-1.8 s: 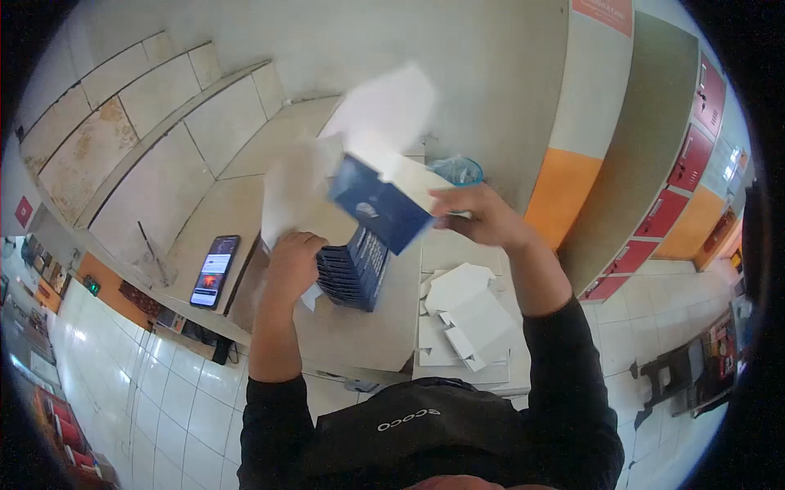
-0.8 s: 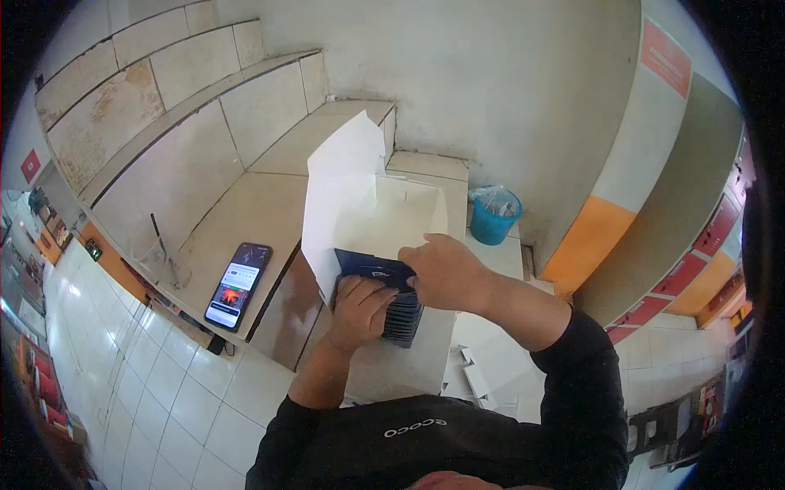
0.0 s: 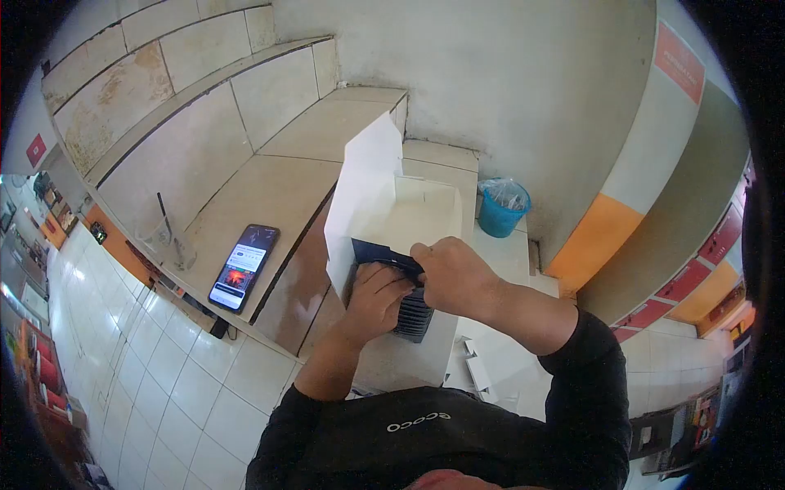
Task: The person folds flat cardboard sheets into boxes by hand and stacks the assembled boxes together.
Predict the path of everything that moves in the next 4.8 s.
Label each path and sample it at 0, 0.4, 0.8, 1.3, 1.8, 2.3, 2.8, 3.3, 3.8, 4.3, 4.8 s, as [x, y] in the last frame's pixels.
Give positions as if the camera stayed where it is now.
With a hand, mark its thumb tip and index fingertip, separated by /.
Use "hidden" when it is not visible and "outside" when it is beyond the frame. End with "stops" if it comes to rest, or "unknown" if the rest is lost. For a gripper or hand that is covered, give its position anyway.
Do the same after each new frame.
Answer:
blue and white cardboard box: [395, 223] [405, 227] [408, 222] [415, 230] [405, 221] stops
blue and white cardboard box: [503, 367] [503, 367] [503, 367] [503, 367] [503, 367] [545, 340] [549, 343] [619, 330] [646, 368] [628, 371] [633, 374]
left hand: [404, 294]/[409, 287] [408, 288]/[408, 286] [407, 288]/[407, 288] [410, 289]/[410, 288] [442, 342]/[444, 333] [470, 356]/[474, 351] [489, 355]/[495, 353] [509, 357]/[523, 336] [528, 373]/[526, 375] [549, 330]/[549, 329] [553, 342]/[557, 331]
right hand: [424, 280]/[426, 265] [416, 270]/[421, 262] [434, 199]/[430, 180] [434, 180]/[440, 158] [468, 382]/[484, 375] [488, 406]/[486, 387] [491, 404]/[486, 393] [543, 359]/[545, 357] [564, 368]/[567, 367] [542, 370]/[590, 347] [562, 376]/[565, 371]

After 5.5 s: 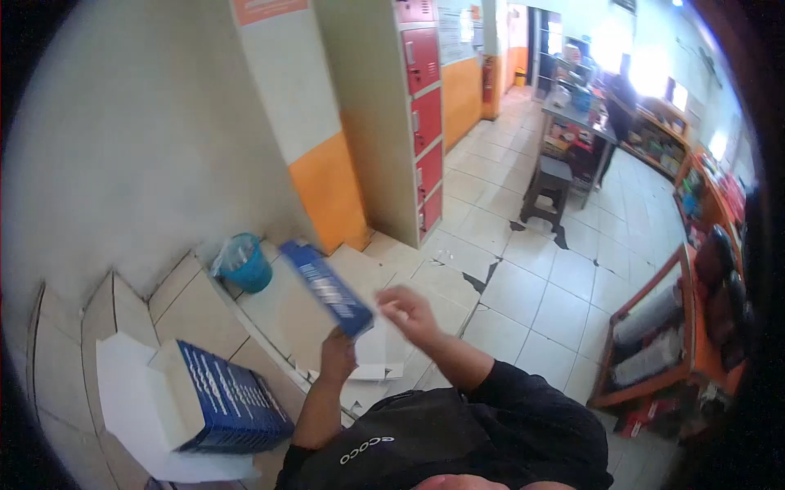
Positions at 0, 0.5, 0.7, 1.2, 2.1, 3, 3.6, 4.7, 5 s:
blue and white cardboard box: [329, 300] [330, 331] [325, 331] [327, 330] [349, 367] [155, 361] [150, 421] [158, 410] [164, 404]
left hand: [354, 337]/[361, 326] [326, 324]/[334, 313] [334, 327]/[327, 316] [348, 335]/[338, 322] [375, 388]/[380, 379] [196, 456]/[192, 439] [201, 452]/[196, 448] [208, 445]/[201, 441] [202, 448]/[202, 446]
right hand: [379, 314]/[377, 294] [375, 331]/[355, 319] [381, 325]/[377, 304] [359, 338]/[354, 329] [378, 372]/[371, 371] [218, 356]/[203, 355] [192, 438]/[167, 427] [211, 434]/[200, 429] [145, 372]/[133, 358]

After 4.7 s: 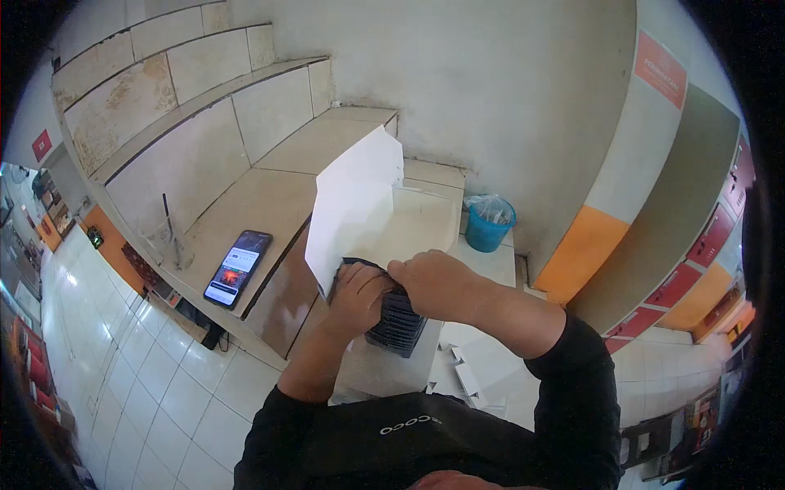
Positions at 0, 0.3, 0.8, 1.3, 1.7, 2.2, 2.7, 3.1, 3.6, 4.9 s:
blue and white cardboard box: [491, 367] [491, 367] [491, 367] [491, 367] [491, 367] [498, 349] [512, 349] [570, 345] [562, 347] [559, 310]
left hand: [385, 289]/[389, 282] [382, 286]/[387, 286] [388, 291]/[389, 292] [394, 353]/[393, 350] [400, 361]/[403, 358] [415, 366]/[417, 364] [462, 372]/[470, 356] [505, 349]/[501, 347] [512, 362]/[506, 367] [519, 343]/[529, 332]
right hand: [409, 290]/[406, 277] [407, 198]/[405, 180] [415, 215]/[412, 192] [457, 378]/[472, 370] [461, 390]/[471, 383] [476, 410]/[469, 398] [502, 370]/[503, 367] [561, 348]/[566, 345] [532, 357]/[537, 337] [526, 345]/[527, 340]

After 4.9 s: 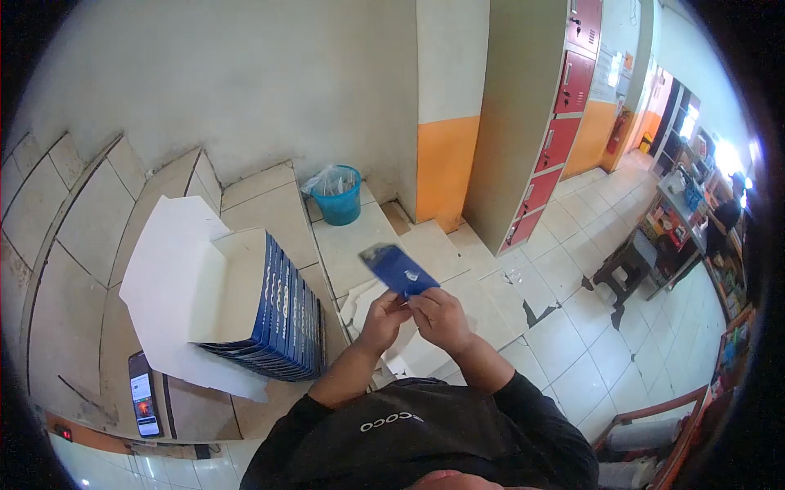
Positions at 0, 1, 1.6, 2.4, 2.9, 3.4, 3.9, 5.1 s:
blue and white cardboard box: [401, 279] [401, 279] [389, 278] [397, 305] [418, 330] [419, 323] [371, 270] [189, 288]
left hand: [409, 306]/[413, 290] [412, 303]/[413, 288] [402, 292]/[401, 287] [410, 335]/[411, 326] [405, 366]/[414, 363] [394, 374]/[394, 356] [377, 340]/[380, 318] [243, 355]/[242, 340]
right hand: [415, 308]/[412, 302] [458, 292]/[457, 263] [430, 315]/[437, 295] [416, 322]/[413, 311] [428, 313]/[428, 310] [447, 320]/[444, 317] [424, 303]/[417, 301] [237, 324]/[232, 315]

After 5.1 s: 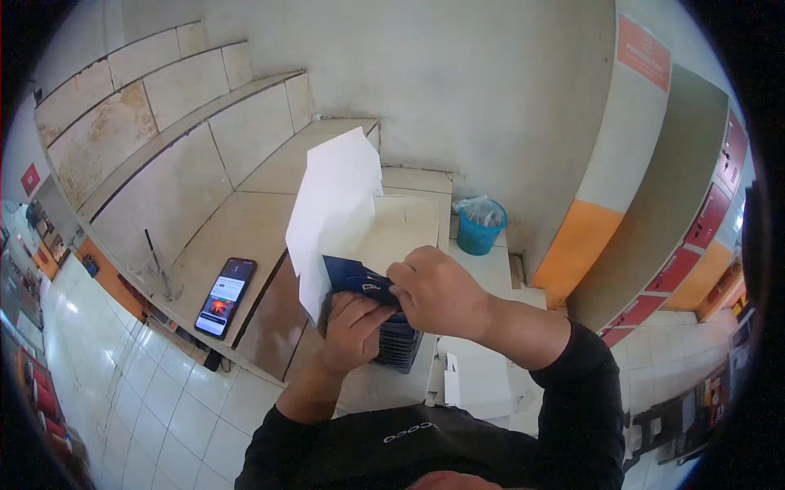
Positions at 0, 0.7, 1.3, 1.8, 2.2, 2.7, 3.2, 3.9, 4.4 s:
blue and white cardboard box: [374, 239] [374, 247] [388, 248] [399, 249] stops
blue and white cardboard box: [481, 374] [481, 374] [481, 374] [481, 374] [499, 367] [588, 367] [598, 375] [581, 376] [560, 322]
left hand: [377, 319]/[389, 308] [380, 307]/[379, 304] [384, 308]/[381, 310] [389, 309]/[386, 298] [415, 355]/[416, 353] [499, 372]/[506, 356] [512, 378]/[513, 385] [509, 390]/[509, 393] [519, 338]/[520, 328]
right hand: [401, 293]/[404, 283] [405, 309]/[399, 298] [413, 216]/[404, 204] [466, 386]/[467, 370] [460, 421]/[461, 405] [542, 368]/[543, 366] [576, 366]/[576, 366] [536, 388]/[538, 380] [528, 373]/[537, 366]

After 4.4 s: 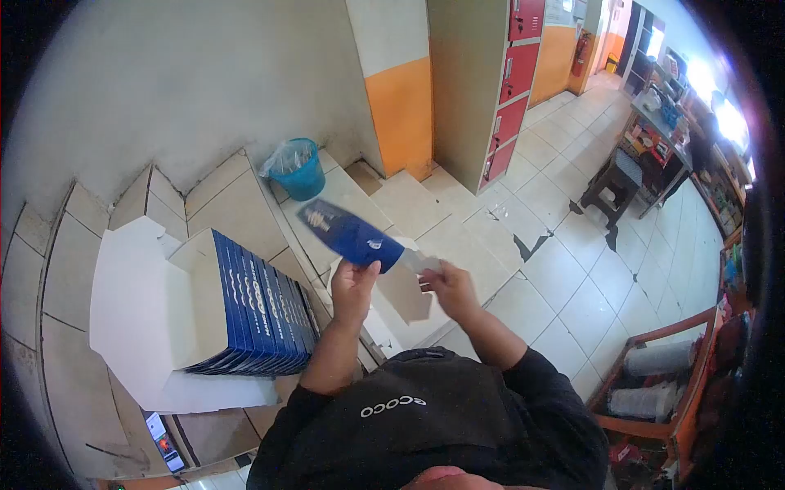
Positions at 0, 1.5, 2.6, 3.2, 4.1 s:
blue and white cardboard box: [365, 249] [334, 287] [486, 346] [481, 357] [505, 345]
left hand: [377, 261]/[371, 251] [387, 268]/[389, 265] [408, 342]/[418, 334] [409, 347]/[414, 330] [433, 337]/[435, 331]
right hand: [421, 279]/[427, 263] [433, 269]/[431, 255] [412, 298]/[415, 290] [427, 337]/[423, 335] [437, 329]/[434, 327]

